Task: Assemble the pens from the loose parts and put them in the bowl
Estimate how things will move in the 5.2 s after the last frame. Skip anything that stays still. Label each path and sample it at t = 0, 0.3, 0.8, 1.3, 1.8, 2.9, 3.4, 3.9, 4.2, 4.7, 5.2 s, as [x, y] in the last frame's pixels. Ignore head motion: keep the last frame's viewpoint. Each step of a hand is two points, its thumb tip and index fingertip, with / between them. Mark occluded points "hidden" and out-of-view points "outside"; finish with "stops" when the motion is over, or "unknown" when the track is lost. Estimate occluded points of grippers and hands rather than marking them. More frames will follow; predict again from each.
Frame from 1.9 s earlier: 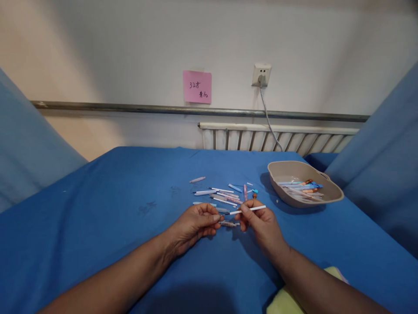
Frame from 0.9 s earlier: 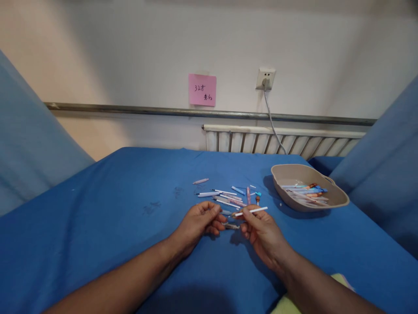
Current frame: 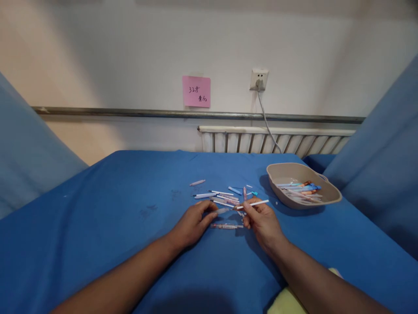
white pen refill: [252, 204] [252, 205] [245, 208] [232, 220] [218, 200] [217, 199] [220, 207] [219, 218] hidden hidden hidden
pale grey pen front barrel: [221, 211] [223, 213] [231, 223] [224, 229] hidden hidden hidden [213, 219] [216, 221] [216, 226] [217, 226]
pale pink patterned pen barrel: [225, 227] [225, 227] [225, 227] [225, 227] [225, 227] [225, 229] [238, 205] [232, 215] [230, 219] [231, 222] [227, 227]
left hand: [219, 213]/[219, 216] [220, 215]/[220, 216] [230, 224]/[232, 232] [230, 226]/[233, 231] [216, 205]/[217, 210] [215, 204]/[216, 209] [215, 210]/[215, 217] [219, 224]/[225, 214] [220, 226]/[226, 220] [223, 228]/[228, 228] [226, 233]/[232, 229]
right hand: [245, 202]/[244, 207] [244, 203]/[244, 208] [238, 210]/[236, 211] [238, 209]/[234, 216] [245, 202]/[239, 205] [234, 229]/[230, 226] [248, 204]/[243, 205] [242, 212]/[237, 215] [240, 217]/[235, 220] [237, 226]/[235, 222] [235, 226]/[237, 230]

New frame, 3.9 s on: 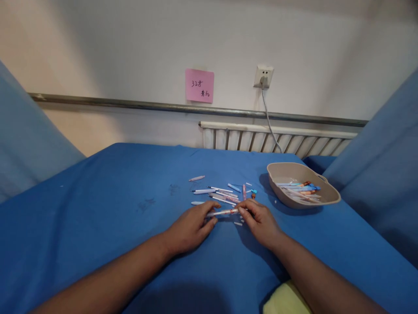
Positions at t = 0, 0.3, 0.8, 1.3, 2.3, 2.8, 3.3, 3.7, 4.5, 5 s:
pale grey pen front barrel: [212, 215] [214, 217] [214, 221] [215, 222] [216, 222] [216, 223] [216, 223] [217, 226] [219, 213] [220, 211]
pale pink patterned pen barrel: [231, 211] [229, 215] [230, 218] [226, 222] [231, 221] [226, 221] [230, 223] [229, 226] [230, 215] [231, 213]
left hand: [217, 220]/[223, 210] [218, 221]/[224, 216] [221, 223]/[226, 224] [224, 229]/[230, 226] [226, 228]/[225, 224] [225, 226]/[220, 229] [223, 230]/[224, 217] [219, 234]/[225, 217] [218, 206]/[218, 210] [217, 204]/[216, 214]
right hand: [241, 209]/[235, 212] [239, 213]/[233, 217] [235, 222]/[233, 219] [233, 223]/[234, 227] [231, 223]/[230, 224] [231, 219]/[232, 225] [230, 224]/[232, 229] [231, 229]/[226, 230] [237, 217]/[235, 222] [237, 214]/[237, 220]

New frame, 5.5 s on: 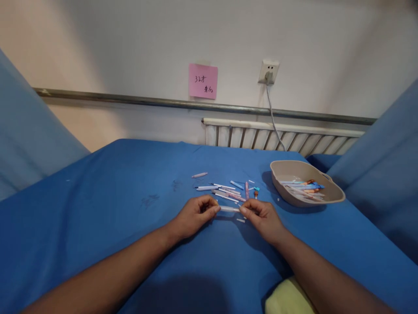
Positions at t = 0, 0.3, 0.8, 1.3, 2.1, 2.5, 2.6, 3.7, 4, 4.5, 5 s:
pale grey pen front barrel: [226, 208] [224, 204] [289, 173] hidden hidden hidden hidden hidden hidden hidden hidden
pale pink patterned pen barrel: [237, 210] [235, 207] [301, 178] hidden hidden hidden hidden hidden hidden hidden hidden
light blue pen front barrel: [207, 200] [207, 200] [207, 200] [207, 200] [211, 200] [207, 204] [207, 202] [206, 197] [193, 188] [193, 187] [196, 190]
white pen refill: hidden hidden [227, 195] [227, 195] [227, 195] [219, 196] [218, 196] [215, 196] [216, 193] [220, 192] [218, 194]
left hand: [223, 209]/[218, 213] [221, 206]/[219, 205] [219, 202]/[219, 199] [207, 191]/[209, 188] [214, 204]/[220, 199] [206, 207]/[209, 205] [206, 205]/[207, 205] [218, 203]/[218, 205] [207, 191]/[206, 191] [207, 191]/[205, 190] [211, 195]/[209, 196]
right hand: [241, 209]/[242, 217] [238, 208]/[236, 210] [304, 178]/[298, 176] [302, 179]/[294, 173] [260, 200]/[253, 199] [233, 200]/[226, 199] [231, 198]/[225, 198] [221, 203]/[221, 204] [226, 197]/[222, 199] [231, 193]/[226, 193] [229, 196]/[224, 198]

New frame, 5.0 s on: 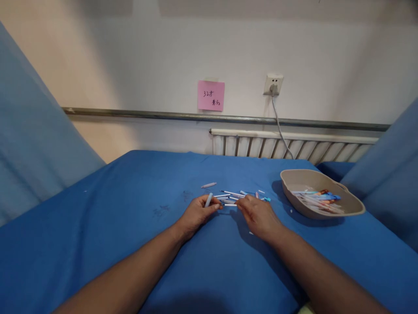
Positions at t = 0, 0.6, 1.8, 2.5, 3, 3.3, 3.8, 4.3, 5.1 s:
light blue pen front barrel: [208, 201] [210, 206] [213, 206] [227, 220] [227, 217] [226, 216] [214, 219] stops
white pen refill: [231, 205] [227, 214] [231, 210] [238, 221] [235, 215] [233, 211] [222, 199] [220, 199] [217, 196]
left hand: [223, 206]/[221, 206] [225, 212]/[223, 214] [212, 210]/[217, 212] [229, 225]/[233, 226] [245, 241]/[246, 253] [232, 215]/[234, 218] [223, 203]/[225, 203] [221, 203]/[223, 201] [219, 201]/[219, 199]
right hand: [240, 206]/[235, 208] [234, 219]/[224, 206] [236, 214]/[225, 209] [237, 204]/[233, 212] [229, 215]/[220, 215] [261, 181]/[252, 187] [258, 218]/[257, 219] [256, 219]/[256, 220] [250, 208]/[249, 206]

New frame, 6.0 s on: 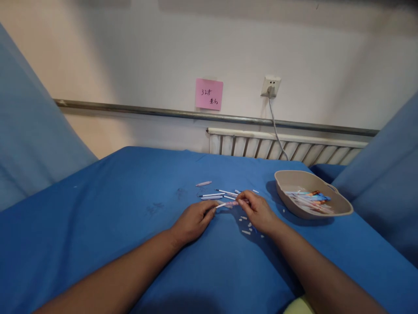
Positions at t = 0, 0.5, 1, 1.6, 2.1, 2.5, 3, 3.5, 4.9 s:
white pen refill: [220, 206] [221, 207] [223, 213] [223, 216] [222, 216] [225, 215] [225, 216] [225, 216] [219, 202]
pink patterned pen barrel: [233, 204] [234, 204] [231, 210] [229, 214] [229, 215] [236, 212] [235, 212] [232, 213] [239, 221]
left hand: [218, 211]/[226, 211] [219, 213]/[226, 214] [222, 217]/[228, 217] [219, 223]/[228, 213] [220, 221]/[224, 218] [224, 220]/[222, 221] [225, 221]/[224, 223] [226, 219]/[226, 224] [219, 205]/[217, 210]
right hand: [240, 201]/[237, 203] [240, 201]/[238, 204] [235, 206]/[233, 210] [233, 213]/[232, 216] [231, 213]/[232, 218] [232, 213]/[231, 215] [232, 214]/[231, 216] [232, 213]/[232, 217] [251, 200]/[250, 195]

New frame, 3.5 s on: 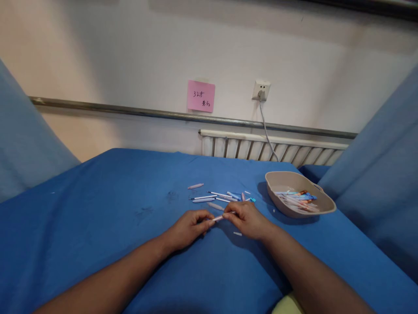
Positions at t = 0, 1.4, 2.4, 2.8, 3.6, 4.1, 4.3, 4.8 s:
white pen refill: [217, 219] [211, 206] [217, 212] [217, 213] [214, 214] hidden hidden hidden
pink patterned pen barrel: [223, 216] [231, 224] stops
blue patterned pen barrel: [234, 195] [234, 195] [231, 197] [227, 203] [225, 205] [223, 212] [225, 215] [225, 217]
left hand: [217, 222]/[218, 227] [211, 208]/[209, 214] [217, 216]/[214, 223] [218, 216]/[215, 224] [217, 217]/[217, 221] [216, 220]/[218, 211] [215, 225]/[218, 213] [219, 225]/[218, 218]
right hand: [224, 216]/[224, 220] [243, 202]/[243, 197] [231, 200]/[230, 188] [226, 201]/[229, 195] [224, 206]/[229, 200] [221, 215]/[223, 211] [220, 221]/[220, 218] [222, 221]/[220, 220]

